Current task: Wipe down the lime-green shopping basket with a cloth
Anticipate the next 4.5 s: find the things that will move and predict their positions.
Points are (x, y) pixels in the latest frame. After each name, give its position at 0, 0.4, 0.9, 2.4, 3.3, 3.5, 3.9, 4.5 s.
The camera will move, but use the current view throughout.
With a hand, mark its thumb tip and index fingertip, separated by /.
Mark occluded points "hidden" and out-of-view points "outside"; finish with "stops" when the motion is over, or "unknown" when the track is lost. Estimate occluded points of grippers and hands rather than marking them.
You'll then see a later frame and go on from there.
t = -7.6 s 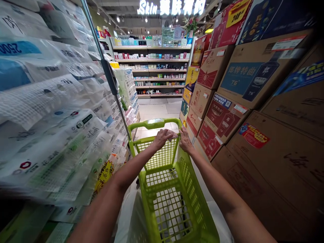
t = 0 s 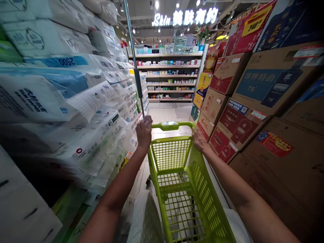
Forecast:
lime-green shopping basket cart: (179, 182) (178, 181) (177, 173) (195, 154) (203, 157) (203, 157) (195, 153) (192, 157)
pale pinkish-grey cloth: (147, 120) (147, 122) (146, 130) (163, 126) (160, 133) (160, 133) (161, 133) (158, 142)
left hand: (149, 129)/(151, 125) (148, 131)/(151, 125) (149, 135)/(151, 132) (159, 131)/(158, 120) (158, 137)/(156, 127) unknown
right hand: (193, 136)/(193, 128) (171, 140)/(170, 137) (168, 133)/(166, 137) (174, 149)/(172, 146) (179, 151)/(177, 153) (179, 152)/(178, 155) (176, 151)/(176, 154) (172, 153)/(173, 156)

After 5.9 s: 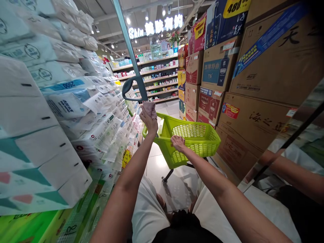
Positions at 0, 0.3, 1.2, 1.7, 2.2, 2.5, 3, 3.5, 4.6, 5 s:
pale pinkish-grey cloth: (149, 109) (156, 129) (157, 137) (152, 137) (159, 145) (158, 146) (159, 149) (158, 148) (161, 156) (161, 157)
left hand: (152, 120)/(141, 108) (154, 133)/(152, 124) (152, 141)/(155, 135) (148, 139)/(152, 137) (160, 151)/(155, 142) (162, 151)/(153, 145) (165, 153)/(156, 148) (160, 151)/(155, 146) (162, 156)/(159, 153) (162, 158)/(159, 154)

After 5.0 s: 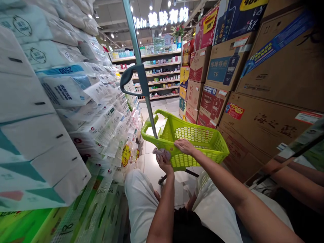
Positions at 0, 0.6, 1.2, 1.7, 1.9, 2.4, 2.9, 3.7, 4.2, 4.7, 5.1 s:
lime-green shopping basket cart: (185, 140) (185, 141) (185, 141) (184, 141) (184, 141) (185, 142) (186, 142) (183, 139) (177, 136) (173, 136) (173, 134)
pale pinkish-grey cloth: (163, 154) (165, 159) (161, 154) (158, 154) (163, 149) (160, 147) (147, 132) (161, 137) (157, 133) (158, 131) (161, 131)
left hand: (163, 156)/(160, 151) (167, 161)/(165, 156) (158, 156)/(157, 155) (163, 156)/(155, 154) (165, 157)/(161, 151) (160, 152)/(155, 145) (145, 136)/(146, 132) (154, 141)/(157, 135) (154, 137)/(156, 130) (154, 135)/(157, 131) (155, 134)/(158, 131)
right hand: (174, 144)/(173, 147) (174, 144)/(175, 147) (174, 144)/(175, 147) (174, 144)/(175, 147) (174, 145)/(175, 147) (174, 144)/(176, 147) (175, 145)/(178, 147) (177, 137)/(176, 144) (178, 136)/(176, 142) (185, 137)/(179, 138) (167, 140)/(168, 146)

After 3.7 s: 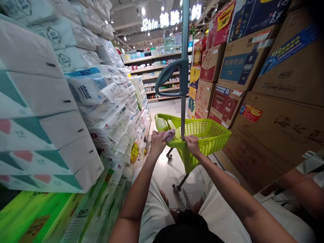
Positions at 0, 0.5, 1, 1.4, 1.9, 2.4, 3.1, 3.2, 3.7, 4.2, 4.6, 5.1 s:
lime-green shopping basket cart: (191, 138) (185, 135) (182, 135) (181, 133) (180, 132) (176, 134) (174, 133) (173, 133) (170, 133) (169, 135) (170, 134) (171, 133)
pale pinkish-grey cloth: (169, 136) (166, 131) (167, 130) (170, 130) (170, 125) (169, 123) (177, 126) (179, 127) (178, 130) (161, 131) (150, 138) (154, 139)
left hand: (162, 139)/(165, 133) (162, 135)/(165, 129) (162, 133)/(165, 130) (163, 132)/(166, 129) (165, 126)/(166, 124) (166, 125)/(167, 124) (176, 127)/(173, 127) (178, 127)/(175, 127) (173, 131)/(173, 129) (161, 136)/(161, 130) (155, 145)/(151, 139) (168, 143)/(163, 138)
right hand: (186, 136)/(184, 143) (187, 135)/(184, 142) (194, 137)/(188, 138) (175, 139)/(176, 144) (184, 138)/(186, 146) (189, 135)/(190, 142) (188, 133)/(188, 138) (187, 133)/(188, 137) (186, 132)/(186, 137) (188, 133)/(188, 138) stops

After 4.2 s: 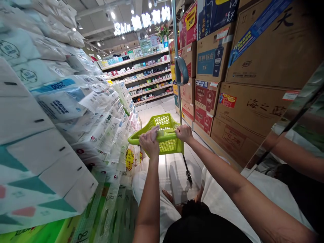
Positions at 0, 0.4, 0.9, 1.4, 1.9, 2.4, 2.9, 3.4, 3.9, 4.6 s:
lime-green shopping basket cart: (160, 135) (161, 134) (163, 133) (163, 133) (164, 134) (170, 132) stops
pale pinkish-grey cloth: (152, 133) (143, 142) (147, 142) (145, 141) (140, 133) (155, 129) (159, 129) (160, 142) (167, 140) (163, 131)
left hand: (153, 138)/(152, 133) (149, 148)/(143, 143) (161, 143)/(156, 140) (154, 143)/(145, 141) (142, 135)/(140, 133) (154, 132)/(153, 132) (156, 133)/(158, 130) (159, 135)/(159, 139) (162, 143)/(165, 139) (161, 134)/(162, 134)
right hand: (178, 130)/(178, 135) (177, 130)/(178, 135) (178, 131)/(180, 136) (178, 131)/(179, 136) (179, 130)/(181, 135) (179, 124)/(183, 130) (181, 123)/(184, 128) (182, 122)/(186, 128) stops

